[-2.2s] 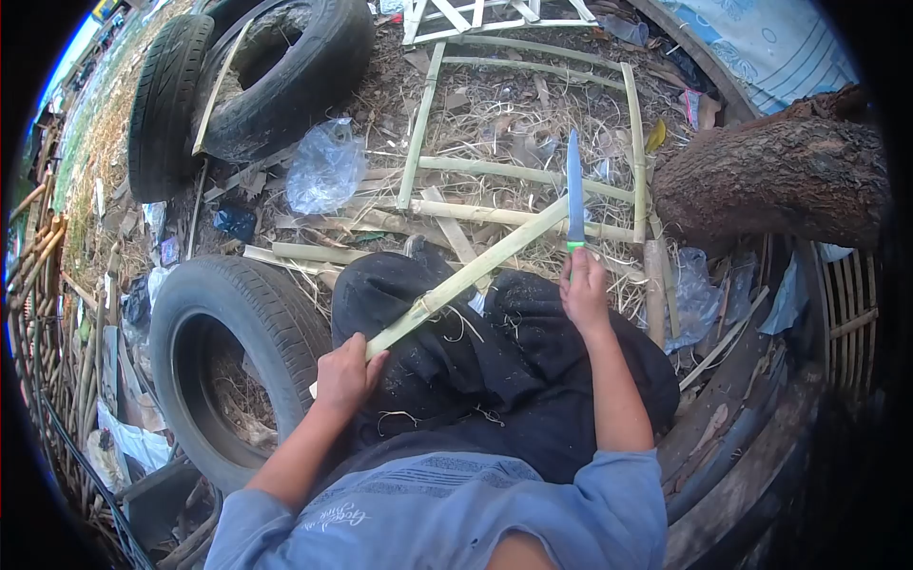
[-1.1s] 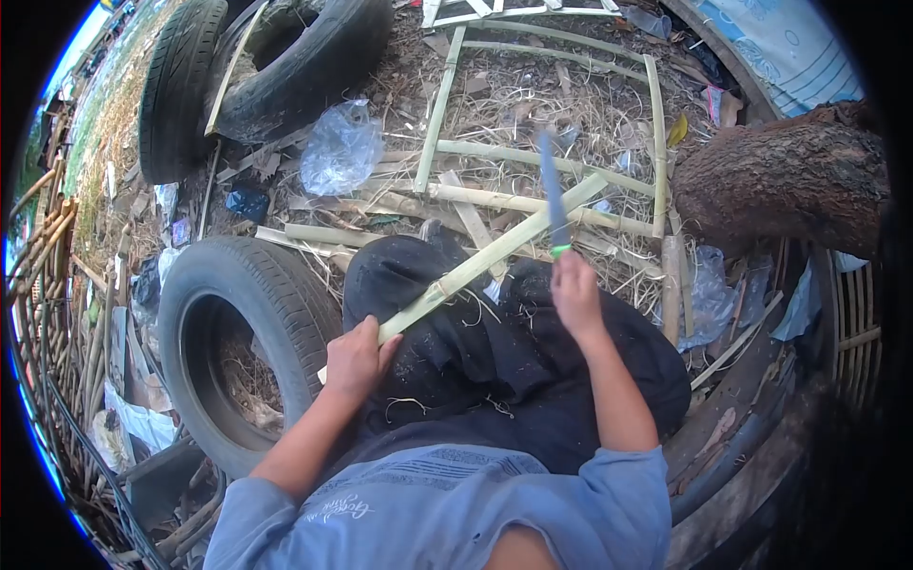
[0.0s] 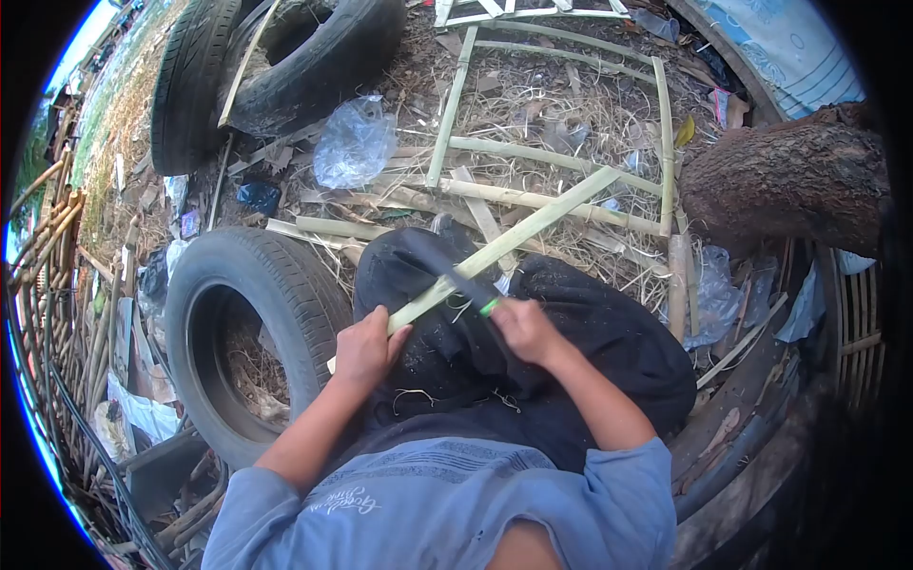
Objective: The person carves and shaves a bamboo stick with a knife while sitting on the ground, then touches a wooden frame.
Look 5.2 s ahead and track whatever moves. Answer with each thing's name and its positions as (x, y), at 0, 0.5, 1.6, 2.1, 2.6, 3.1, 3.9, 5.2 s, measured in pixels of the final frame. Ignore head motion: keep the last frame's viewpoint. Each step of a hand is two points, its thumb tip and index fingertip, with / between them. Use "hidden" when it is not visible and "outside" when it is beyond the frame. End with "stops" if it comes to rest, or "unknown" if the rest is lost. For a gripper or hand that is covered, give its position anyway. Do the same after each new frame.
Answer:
green-handled knife: (465, 286) (494, 267) (560, 212) (550, 218) (531, 224) (490, 248) (483, 254) (478, 259)
left hand: (408, 326)/(383, 326) (404, 324)/(383, 326) (397, 315)/(382, 328) stops
right hand: (494, 307)/(496, 316) (514, 284)/(512, 290) (565, 246)/(551, 261) (560, 251)/(548, 261) (560, 245)/(551, 268) (509, 278)/(507, 287) (509, 278)/(500, 290) (509, 276)/(504, 300)

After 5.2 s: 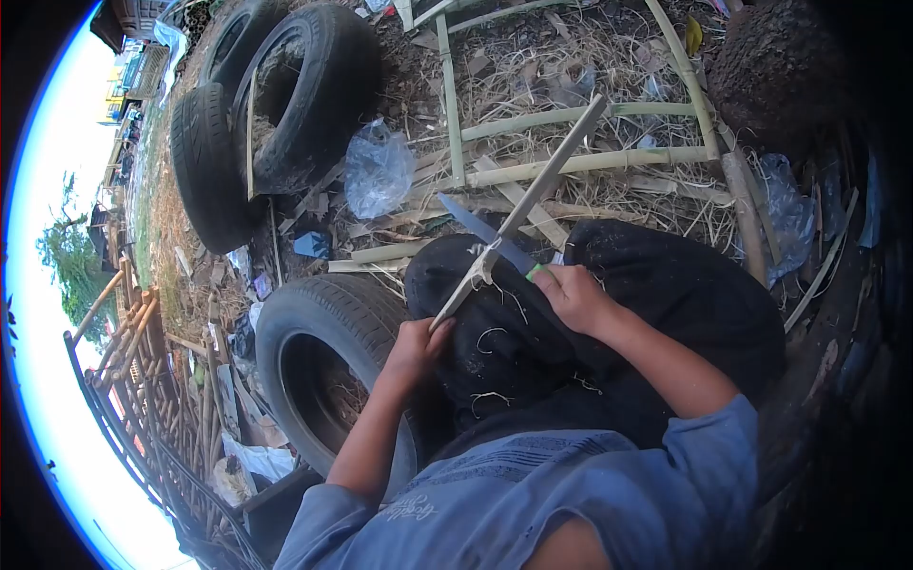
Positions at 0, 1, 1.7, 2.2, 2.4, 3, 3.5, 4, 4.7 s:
split bamboo strip: (498, 245) (499, 241) (497, 240) (498, 240) (499, 238) (500, 242) (502, 239) (561, 271) (617, 289)
green-handled knife: (509, 251) (508, 260) (508, 264) (506, 267) (519, 255) (512, 271) (518, 263) (649, 207) (712, 239)
left hand: (452, 323)/(442, 341) (451, 323)/(440, 342) (450, 323)/(439, 342) (450, 321)/(440, 341) (451, 322)/(441, 343) (450, 321)/(439, 343) (450, 323)/(440, 342) (487, 339)/(473, 352) outside
right hand: (543, 261)/(550, 284) (535, 275)/(541, 295) (534, 276)/(556, 297) (533, 282)/(552, 303) (543, 272)/(551, 307) (536, 283)/(564, 304) (547, 272)/(566, 305) (601, 242)/(604, 249) (664, 263)/(667, 278)

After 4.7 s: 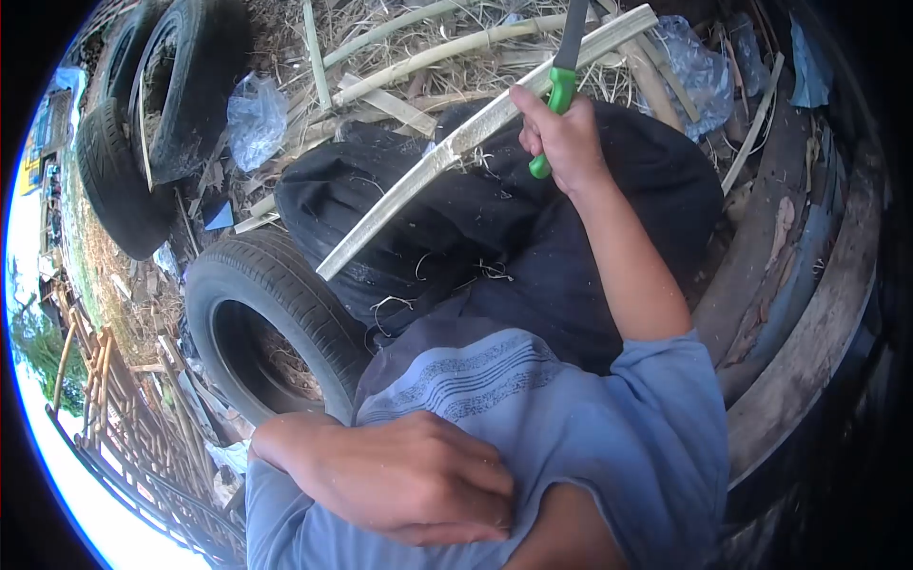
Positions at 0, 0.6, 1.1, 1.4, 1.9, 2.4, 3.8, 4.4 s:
split bamboo strip: (468, 135) (443, 157) (445, 157) (442, 160) (452, 156) (435, 105) outside (510, 27)
green-handled knife: (568, 57) (550, 84) (539, 67) (535, 65) (549, 61) (561, 10) (571, 37) (537, 65)
left hand: (483, 548)/(488, 515) (365, 560)/(390, 554) outside/(398, 567) outside/(397, 569) (414, 474)/(425, 445) (355, 231)/(327, 227) (511, 191)/(518, 189) (419, 138)/(409, 96)
right hand: (514, 93)/(528, 112) (509, 95)/(528, 116) (501, 95)/(523, 115) (497, 95)/(517, 111) (512, 82)/(523, 99) (537, 36)/(527, 61) (510, 110)/(505, 104) (527, 135)/(507, 122)

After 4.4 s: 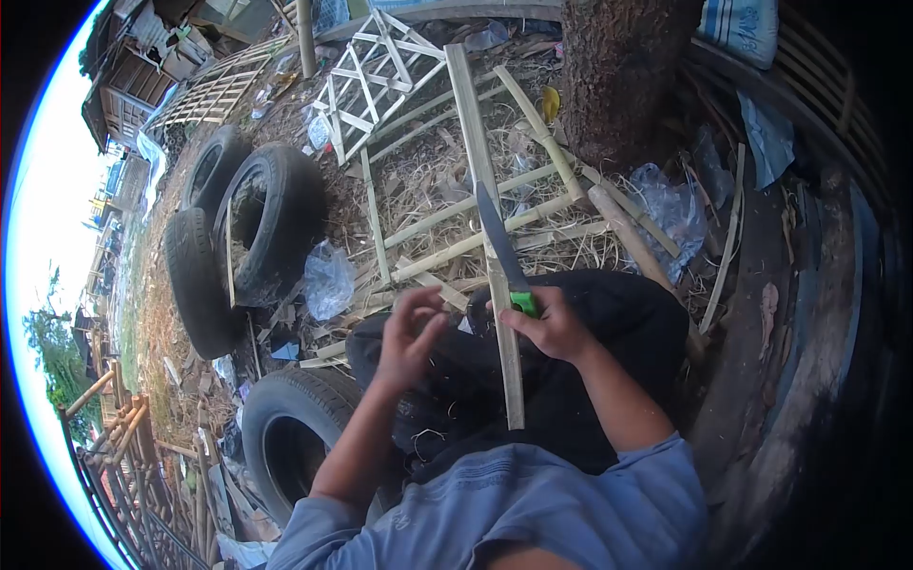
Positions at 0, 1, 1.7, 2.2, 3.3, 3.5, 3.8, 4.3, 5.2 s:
split bamboo strip: (492, 245) (381, 311) (415, 344) (421, 341) (425, 332) stops
green-handled knife: (509, 268) (646, 198) (432, 319) (464, 279) (461, 271) (461, 280) (483, 261) (480, 263) (457, 281)
left hand: (444, 318)/(439, 291) (330, 345)/(317, 335) (396, 376)/(381, 383) stops
right hand: (504, 314)/(495, 306) (644, 212)/(626, 230) (444, 330)/(457, 337) (469, 294)/(479, 310) (478, 279)/(486, 298) (473, 291)/(484, 309) (485, 278)/(489, 303) (485, 278)/(488, 303) (469, 294)/(483, 316)

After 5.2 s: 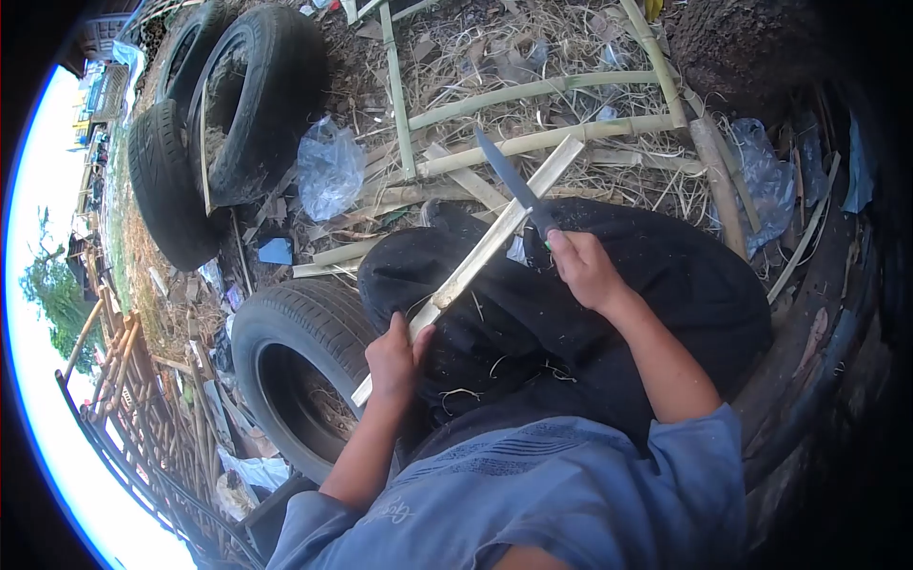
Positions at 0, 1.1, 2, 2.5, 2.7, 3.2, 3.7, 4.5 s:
green-handled knife: (532, 207) (541, 221) (534, 222) (531, 210) (531, 220) (528, 220) (527, 227) (514, 233)
right hand: (550, 232)/(559, 260) (556, 229)/(574, 277) (549, 237)/(565, 269) (544, 237)/(549, 271) (550, 231)/(561, 274) (541, 242)/(557, 275) (543, 241)/(560, 277) (534, 253)/(555, 279)

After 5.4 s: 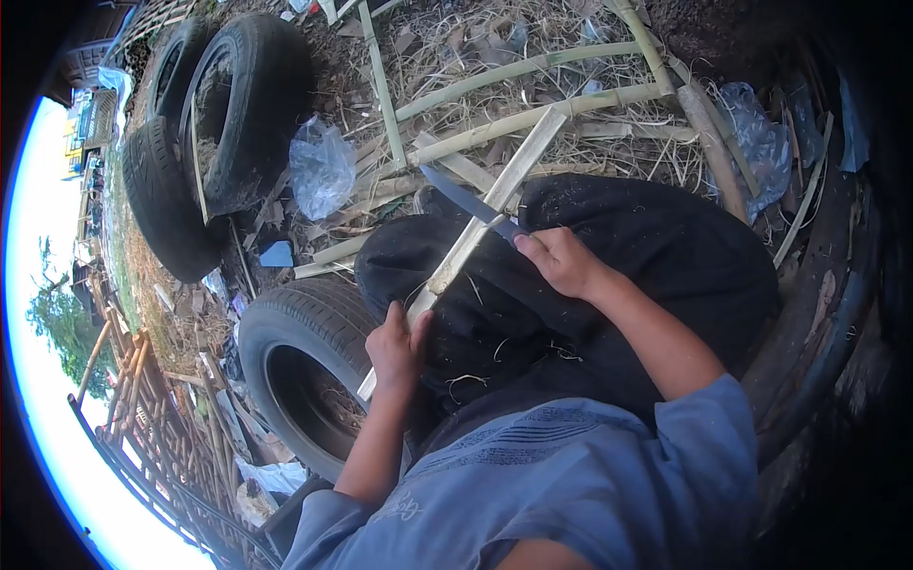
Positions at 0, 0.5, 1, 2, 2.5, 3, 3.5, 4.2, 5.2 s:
split bamboo strip: (461, 252) (457, 256) (454, 245) (455, 241) (456, 239) (454, 246) (457, 242) (458, 242) (448, 237)
green-handled knife: (496, 221) (543, 173) (492, 219) (495, 207) (472, 254) (501, 198) (478, 256) (505, 192) (469, 248)
left hand: (430, 311)/(403, 314) (424, 324)/(395, 336) (424, 317)/(403, 327) unknown
right hand: (519, 235)/(542, 261) (555, 187)/(560, 229) (515, 233)/(532, 252) (535, 204)/(540, 240) (496, 262)/(522, 280) (518, 227)/(529, 254) (501, 266)/(516, 276) (516, 221)/(524, 245) (494, 256)/(518, 265)

